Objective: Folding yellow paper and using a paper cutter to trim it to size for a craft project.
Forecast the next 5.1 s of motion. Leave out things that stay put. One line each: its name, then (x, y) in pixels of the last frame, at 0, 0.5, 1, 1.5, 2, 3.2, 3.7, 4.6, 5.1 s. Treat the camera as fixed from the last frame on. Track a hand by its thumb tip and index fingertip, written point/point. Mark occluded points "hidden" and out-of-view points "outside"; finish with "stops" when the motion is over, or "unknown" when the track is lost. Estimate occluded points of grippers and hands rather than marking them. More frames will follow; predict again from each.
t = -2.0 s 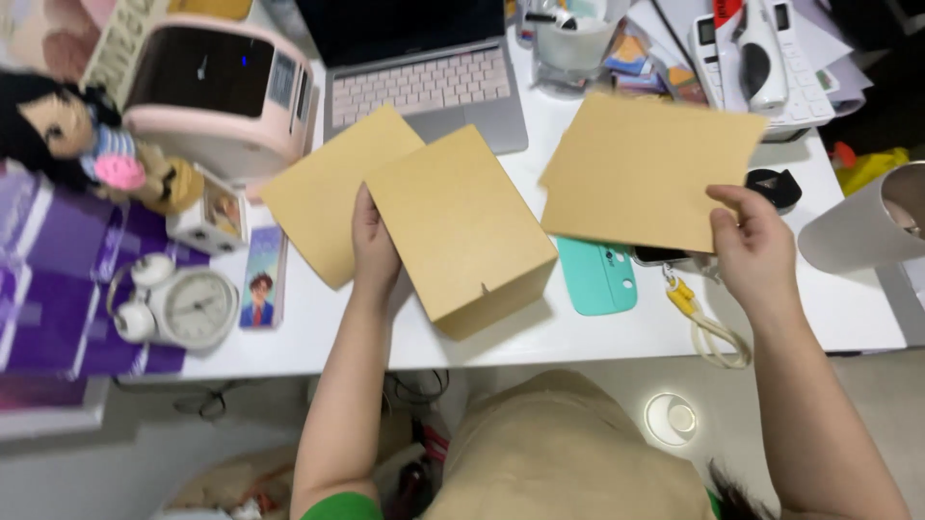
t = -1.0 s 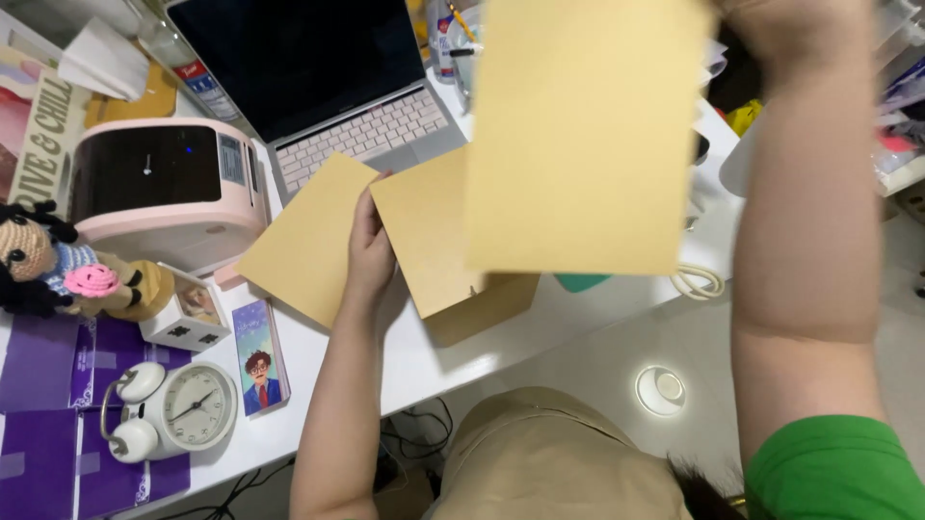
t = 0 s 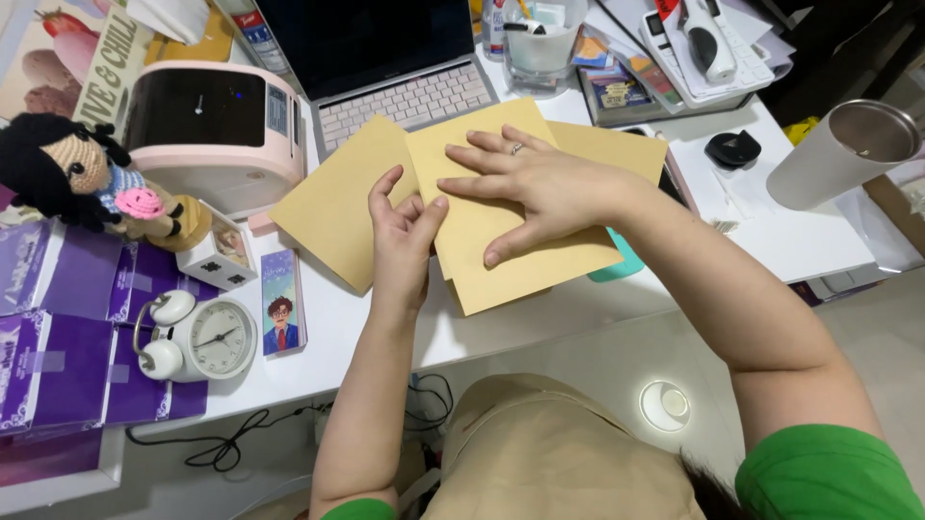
tan paper sheet with yellow backing: (509, 207) (508, 207) (506, 206) (504, 203) (505, 202) (548, 240) (558, 214) (605, 354) (607, 374)
tan cardboard box: (454, 289) (471, 293) (488, 296) (506, 300) (503, 304) (456, 207) (445, 235) (489, 232) (489, 232)
left hand: (438, 202)/(402, 171) (431, 199)/(445, 201) (443, 198)/(455, 170) (480, 230)/(492, 202) (482, 233)/(489, 201) (511, 288)/(524, 248) (419, 204)/(447, 185) (619, 327)/(629, 307) (615, 337)/(629, 322)
right hand: (489, 265)/(442, 187) (484, 280)/(438, 187) (487, 281)/(436, 190) (486, 276)/(435, 183) (494, 280)/(436, 176) (544, 174)/(545, 93) (635, 140)/(648, 131) (647, 334)/(645, 323) (639, 335)/(635, 321)

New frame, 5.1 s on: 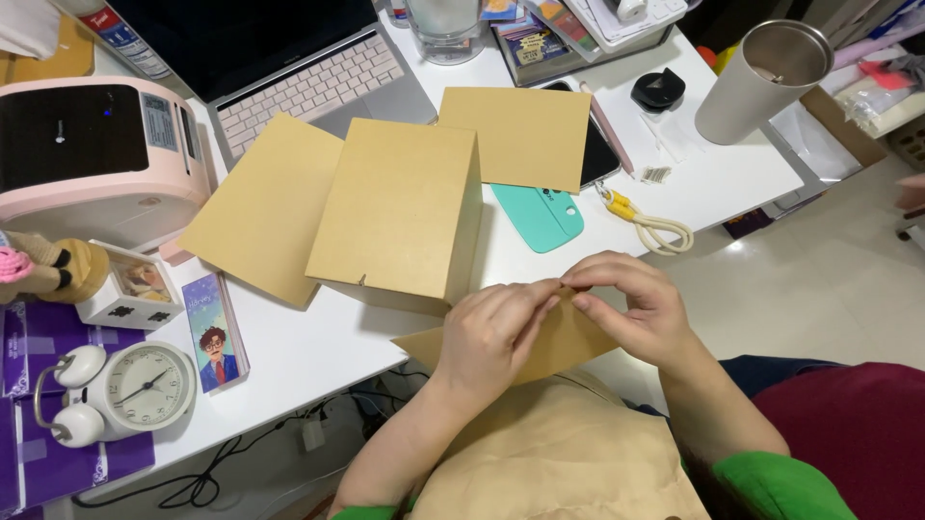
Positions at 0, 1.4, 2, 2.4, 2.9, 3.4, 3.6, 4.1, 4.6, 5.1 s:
tan paper sheet with yellow backing: (546, 341) (436, 200) (431, 222) (430, 213) (431, 213) (440, 227) (445, 229) stops
left hand: (549, 302)/(560, 285) (315, 231)/(304, 203) (341, 239)/(331, 201) (342, 231)/(336, 197) (312, 245)/(315, 217) (309, 218)/(316, 194) (315, 215)/(325, 190) (315, 211)/(318, 195) stops
right hand: (575, 295)/(568, 281) (405, 57)/(394, 40) (393, 128)/(383, 111) (396, 124)/(372, 94) (386, 117)/(380, 121) (436, 137)/(419, 129) (450, 140)/(432, 132) (450, 135)/(433, 122) (454, 131)/(442, 119) (457, 133)/(445, 122)

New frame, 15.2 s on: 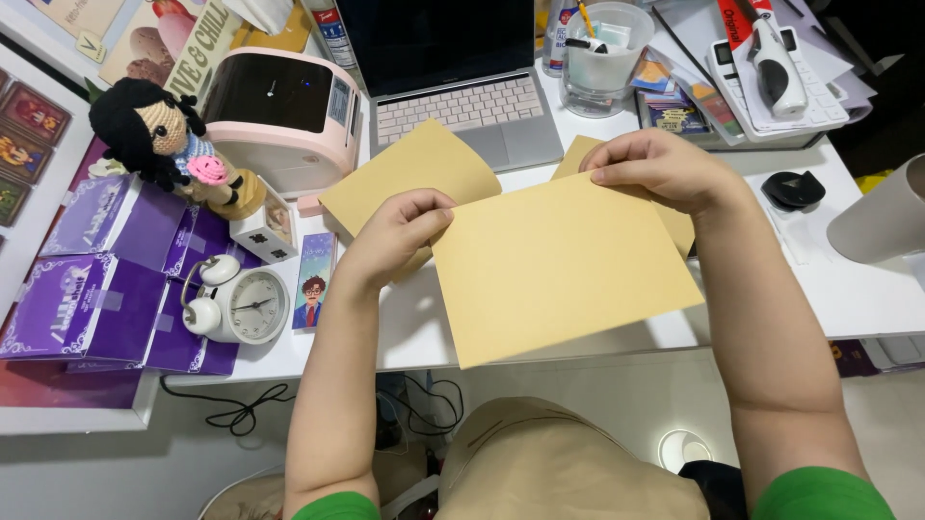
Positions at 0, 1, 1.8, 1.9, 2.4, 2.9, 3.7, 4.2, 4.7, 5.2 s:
tan paper sheet with yellow backing: (561, 267) (580, 302) (613, 293) (608, 269) (569, 223) (515, 196) (448, 244) (507, 207) (536, 215) (533, 205)
tan cardboard box: (415, 263) (551, 211) (556, 201) (570, 173) (529, 143) (572, 142) (548, 191) (532, 127) (502, 120) (513, 306)
left hand: (452, 219)/(465, 218) (465, 278)/(467, 278) (551, 305)/(561, 301) (549, 282)/(551, 274) (525, 266)/(516, 233) (457, 222)/(459, 204) (455, 235)/(480, 211) (471, 237)/(466, 213) (499, 249)/(483, 220) (483, 223)/(456, 194)
right hand: (593, 178)/(587, 178) (649, 242)/(640, 243) (647, 318)/(658, 247) (702, 312)/(725, 267) (560, 296)/(551, 268) (541, 327)/(644, 223) (510, 320)/(553, 308) (554, 278)/(592, 238) (569, 267)/(586, 252) (589, 288)/(595, 274)

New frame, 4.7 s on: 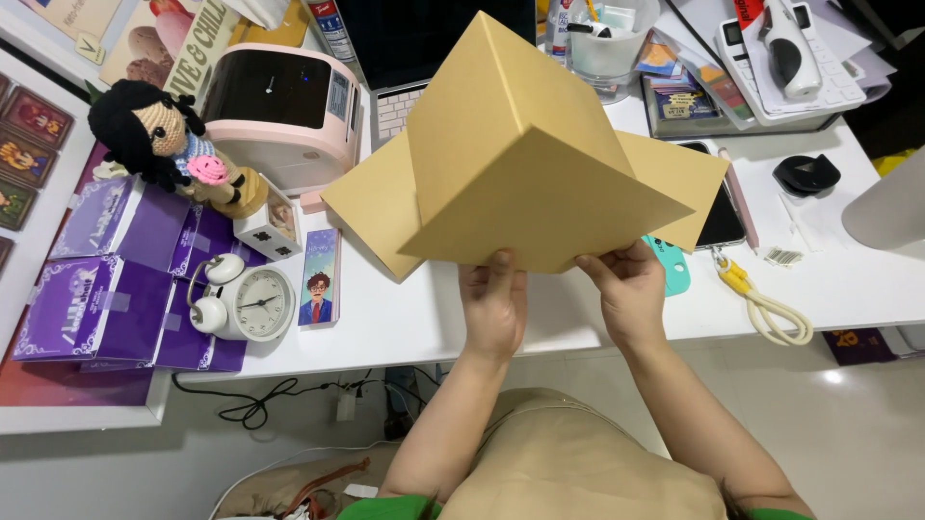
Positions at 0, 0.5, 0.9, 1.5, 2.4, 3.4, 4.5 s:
tan paper sheet with yellow backing: (542, 207) (539, 197) (770, 201) (771, 321) (779, 418) (755, 432) (766, 430)
tan cardboard box: (506, 108) (519, 301) (522, 220) (548, 211) stops
left hand: (505, 243)/(488, 213) (488, 217)/(459, 186) (469, 202)/(462, 171) (707, 303)/(693, 238) (793, 388)/(827, 359) (796, 407)/(815, 405) (812, 420)/(815, 420)
right hand: (577, 259)/(595, 243) (598, 281)/(604, 267) (798, 315)/(834, 288) (741, 449)/(722, 433) (818, 421)/(838, 420) (804, 423)/(803, 417) (820, 438)/(820, 440)

